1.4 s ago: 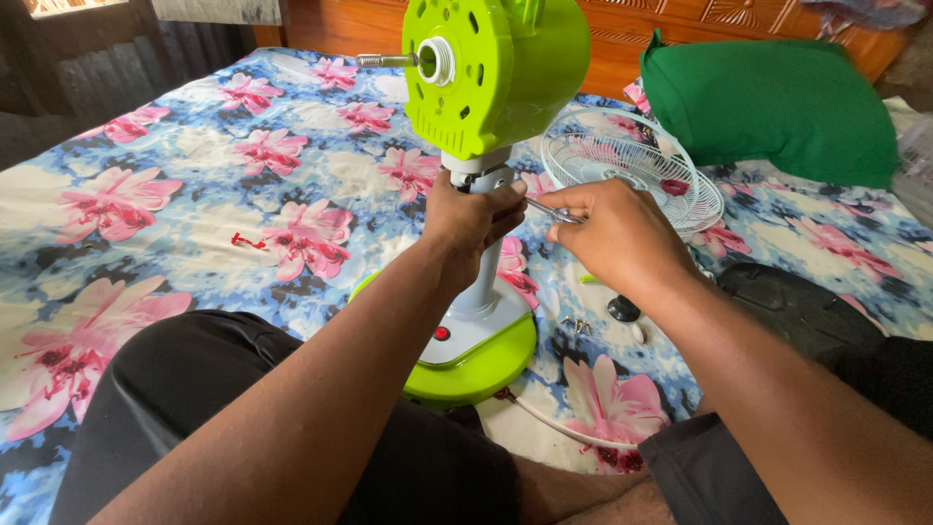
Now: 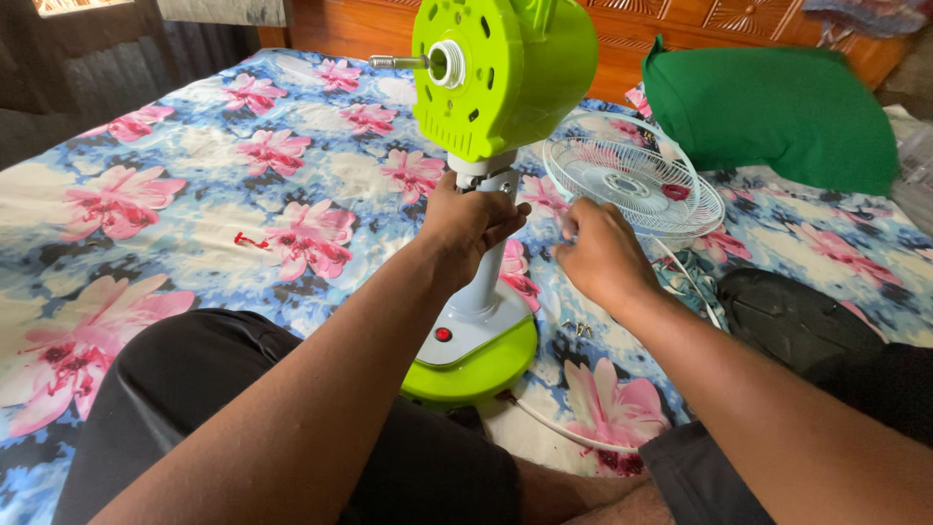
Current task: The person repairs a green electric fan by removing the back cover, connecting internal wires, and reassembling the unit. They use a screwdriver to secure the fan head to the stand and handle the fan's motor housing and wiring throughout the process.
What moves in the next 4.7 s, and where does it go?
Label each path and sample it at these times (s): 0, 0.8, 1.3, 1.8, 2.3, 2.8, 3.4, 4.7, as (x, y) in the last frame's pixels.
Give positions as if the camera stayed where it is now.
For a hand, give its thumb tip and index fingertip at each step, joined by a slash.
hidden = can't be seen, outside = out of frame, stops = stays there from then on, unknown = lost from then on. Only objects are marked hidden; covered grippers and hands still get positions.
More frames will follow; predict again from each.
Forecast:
clear-handled screwdriver: hidden (554, 229) (557, 231) (557, 208) (545, 229) (541, 186) (547, 229) (543, 176)
left hand: (509, 206)/(490, 172) (485, 208)/(491, 176) (488, 210)/(490, 179) (481, 210)/(490, 174) (482, 210)/(492, 178) (481, 206)/(488, 179) (494, 190)/(490, 191) (493, 189)/(484, 177)
right hand: (551, 245)/(571, 223) (516, 186)/(522, 195) (518, 178)/(513, 202) (512, 186)/(519, 201) (513, 182)/(520, 197) (511, 196)/(525, 192) (514, 181)/(528, 183) (508, 195)/(525, 200)

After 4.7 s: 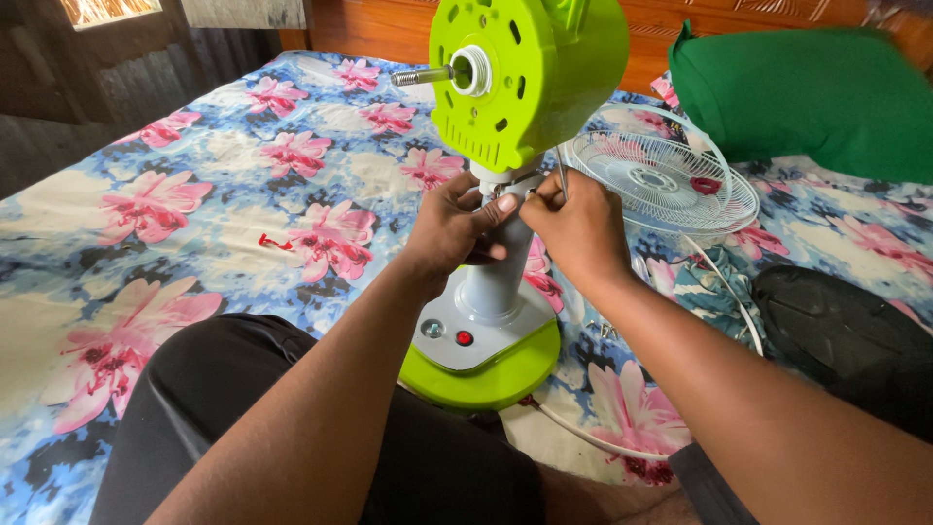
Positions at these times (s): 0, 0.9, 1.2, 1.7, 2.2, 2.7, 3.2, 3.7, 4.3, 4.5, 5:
green electric fan: (507, 175) (492, 162) (503, 174) (508, 180) (507, 177) (508, 177) (495, 174) (504, 177) stops
clear-handled screwdriver: (564, 184) (576, 273) (588, 253) (577, 271) (572, 252) (556, 265) (562, 324) (581, 275) (583, 266) (583, 267) (589, 259)
left hand: (513, 199)/(503, 185) (499, 187)/(496, 184) (511, 201)/(496, 187) (516, 207)/(505, 206) (515, 208)/(503, 205) (513, 205)/(508, 201) (514, 200)/(496, 188) stops
right hand: (529, 203)/(546, 208) (556, 207)/(564, 209) (547, 204)/(550, 201) (537, 196)/(537, 225) (538, 199)/(540, 199) (537, 193)/(538, 217) (558, 291)/(549, 299) (576, 253)/(547, 255) (585, 251)/(551, 253) (586, 250)/(550, 250) (592, 245)/(550, 239)

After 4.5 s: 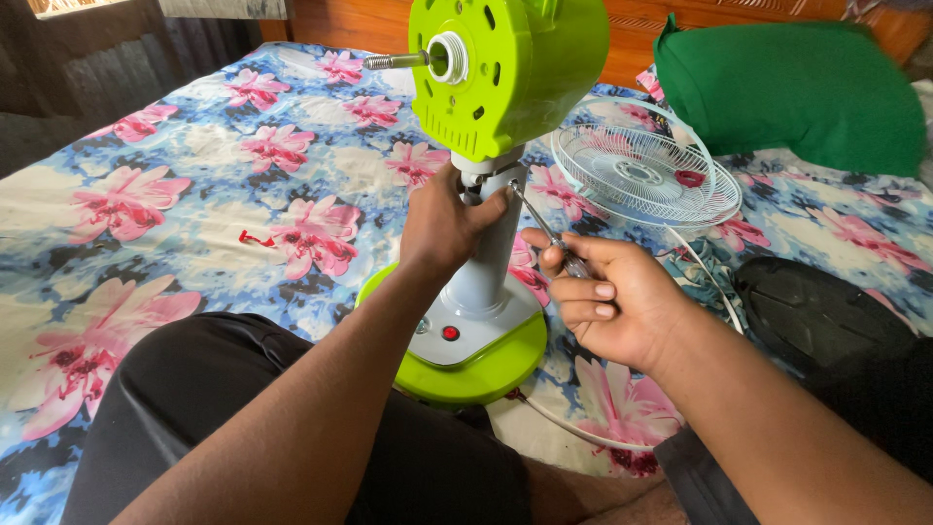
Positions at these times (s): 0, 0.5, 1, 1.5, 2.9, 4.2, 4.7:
clear-handled screwdriver: (566, 257) (571, 249) (570, 253) (583, 255) (601, 239) (596, 241) (556, 215)
right hand: (568, 239)/(533, 241) (574, 234)/(532, 229) (574, 239)/(533, 234) (578, 226)/(562, 252) (581, 211)/(536, 232) (581, 216)/(541, 219) (573, 228)/(576, 219)

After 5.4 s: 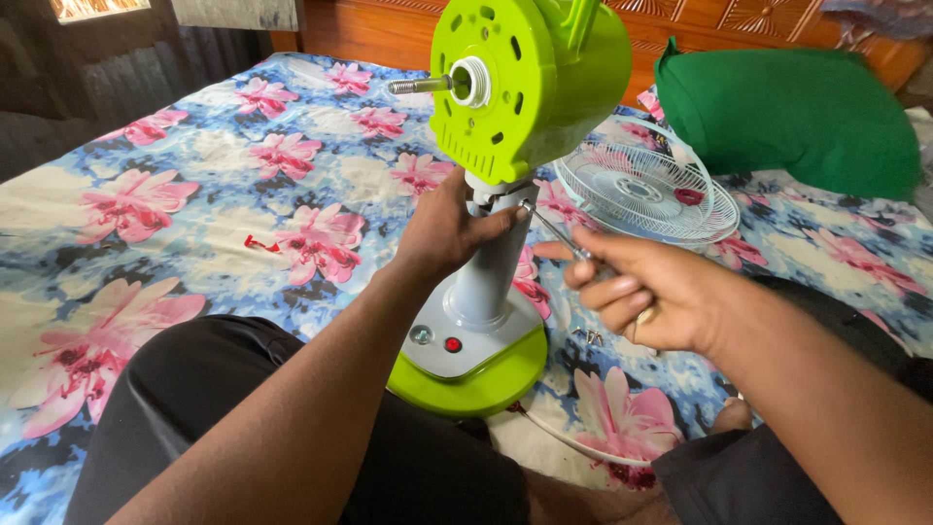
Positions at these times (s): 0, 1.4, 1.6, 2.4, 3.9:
clear-handled screwdriver: (588, 261) (561, 235) (564, 237) (591, 260) (592, 250)
left hand: (517, 217)/(493, 175) (516, 223)/(490, 180) (510, 221)/(486, 175) (516, 192)/(529, 201) (519, 195)/(528, 192)
right hand: (584, 234)/(541, 253) (576, 248)/(571, 250) (566, 251)/(561, 228) (598, 244)/(586, 227) (607, 238)/(584, 246)

